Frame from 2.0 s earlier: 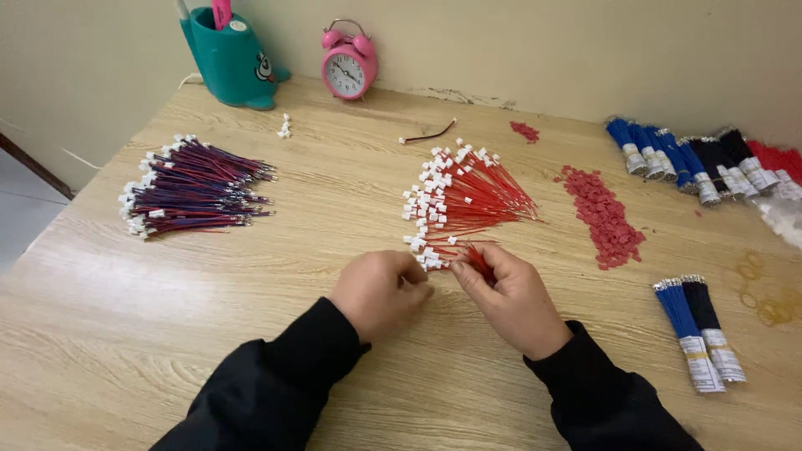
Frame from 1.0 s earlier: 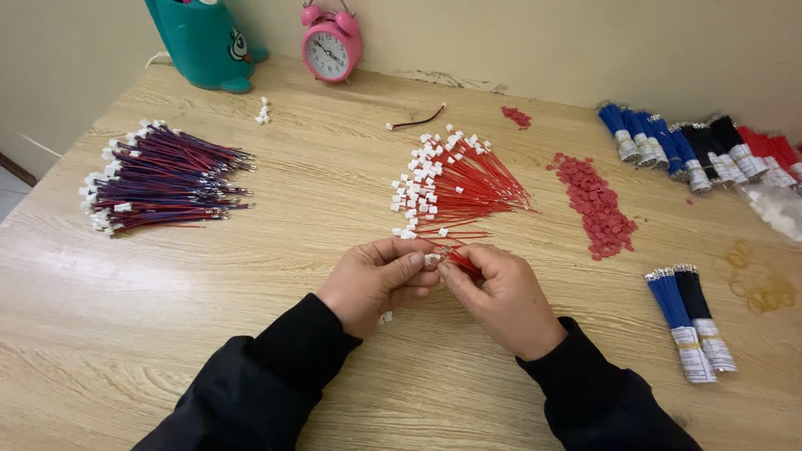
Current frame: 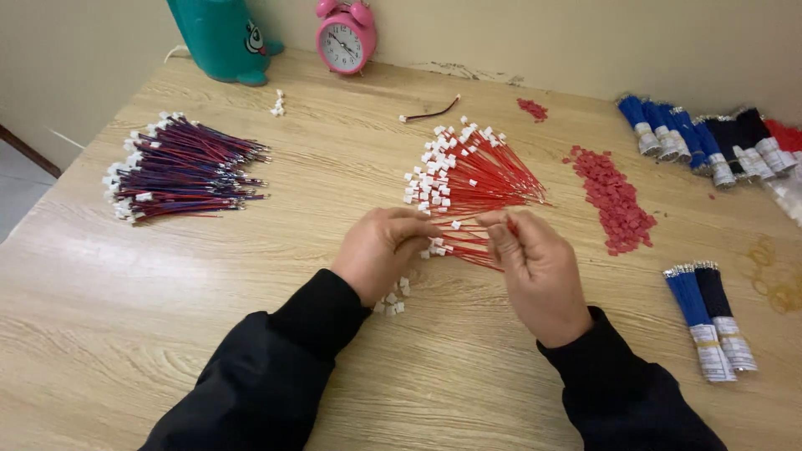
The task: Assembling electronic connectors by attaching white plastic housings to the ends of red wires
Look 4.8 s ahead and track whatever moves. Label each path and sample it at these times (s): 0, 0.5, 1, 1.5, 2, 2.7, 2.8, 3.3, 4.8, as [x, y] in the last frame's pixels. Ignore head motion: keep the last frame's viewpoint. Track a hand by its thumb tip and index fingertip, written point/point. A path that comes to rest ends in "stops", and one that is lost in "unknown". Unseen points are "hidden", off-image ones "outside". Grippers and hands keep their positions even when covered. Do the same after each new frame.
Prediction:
small bunch of red wires: [509, 225] [480, 233] [454, 255] [450, 257] [454, 249] [471, 238] [470, 239] [469, 247] [472, 253]
left hand: [433, 238]/[442, 232] [407, 291]/[406, 285] [417, 282]/[420, 272] [434, 277]/[440, 267] [443, 258]/[442, 251] [438, 244]/[443, 237] [429, 236]/[437, 228] [432, 240]/[441, 233] [438, 246]/[442, 239]
right hand: [493, 224]/[476, 221] [473, 238]/[466, 245] [443, 257]/[438, 268] [447, 264]/[439, 269] [453, 257]/[441, 255] [457, 245]/[450, 245] [453, 244]/[449, 245] [461, 255]/[455, 255] [459, 256]/[457, 259]

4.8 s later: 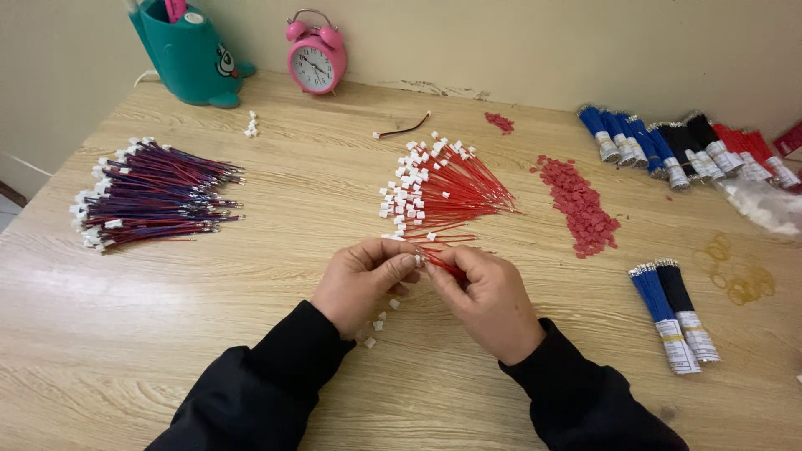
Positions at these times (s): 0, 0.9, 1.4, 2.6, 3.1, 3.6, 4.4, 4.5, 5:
small bunch of red wires: [445, 264] [457, 244] [447, 255] [442, 260] [446, 260] [448, 248] [440, 259] [436, 259] [456, 251]
white plastic housing: hidden hidden hidden [414, 266] [420, 266] [408, 251] hidden hidden hidden
left hand: [414, 259]/[417, 252] [397, 308]/[398, 290] [403, 297]/[403, 286] [411, 256]/[419, 257] [416, 256]/[421, 255] [405, 259]/[406, 238] [403, 265]/[412, 251] [420, 269]/[423, 256] [412, 259]/[417, 249]
right hand: [432, 268]/[430, 271] [444, 250]/[435, 245] [429, 261]/[422, 258] [433, 274]/[437, 276] [433, 271]/[432, 269] [436, 245]/[433, 251] [428, 260]/[424, 272] [430, 261]/[424, 273] [428, 262]/[427, 257]

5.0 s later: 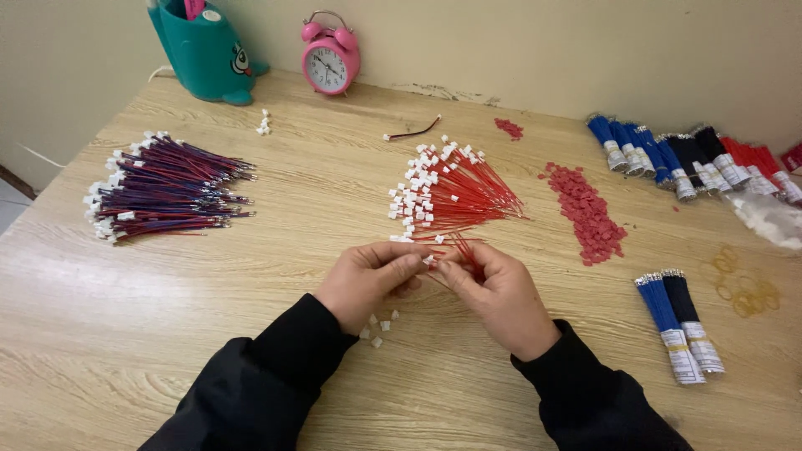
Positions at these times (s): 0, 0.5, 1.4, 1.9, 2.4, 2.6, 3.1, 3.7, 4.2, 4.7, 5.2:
small bunch of red wires: [466, 254] [460, 257] [452, 264] [463, 244] [456, 258] [452, 265] [458, 265] [458, 264] [453, 267] [469, 244] [456, 256]
left hand: [421, 261]/[427, 252] [411, 249]/[420, 255] [422, 252]/[425, 264] [401, 291]/[402, 272] [398, 297]/[395, 288] [411, 276]/[415, 265] [421, 275]/[424, 264] [418, 269]/[424, 249] [427, 268]/[433, 257] [400, 308]/[406, 287] [403, 306]/[402, 292]
right hand: [439, 264]/[438, 260] [439, 271]/[437, 267] [438, 269]/[440, 269] [459, 244]/[447, 243] [444, 261]/[438, 265] [437, 269]/[432, 268] [441, 270]/[440, 271] [439, 276]/[439, 271] [435, 276]/[436, 273] [462, 244]/[447, 240] [445, 261]/[439, 264]

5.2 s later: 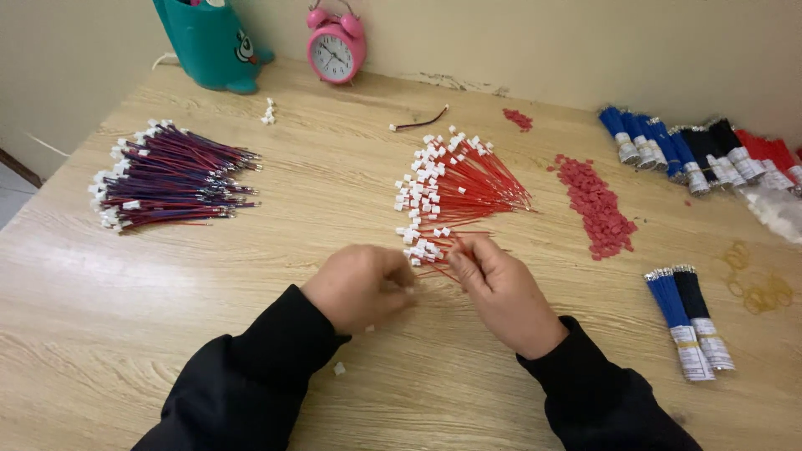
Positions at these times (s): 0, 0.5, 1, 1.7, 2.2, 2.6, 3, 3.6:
left hand: [409, 299]/[408, 284] [426, 272]/[428, 249] [422, 260]/[430, 246] [425, 259]/[429, 249] [425, 256]/[427, 239] [376, 289]/[372, 274] [383, 292]/[379, 287] [402, 247]/[404, 240]
right hand: [453, 254]/[446, 257] [445, 264]/[440, 265] [445, 264]/[440, 263] [448, 264]/[446, 263] [447, 250]/[442, 252] [462, 247]/[461, 232] [428, 284]/[424, 284] [430, 255]/[428, 251]

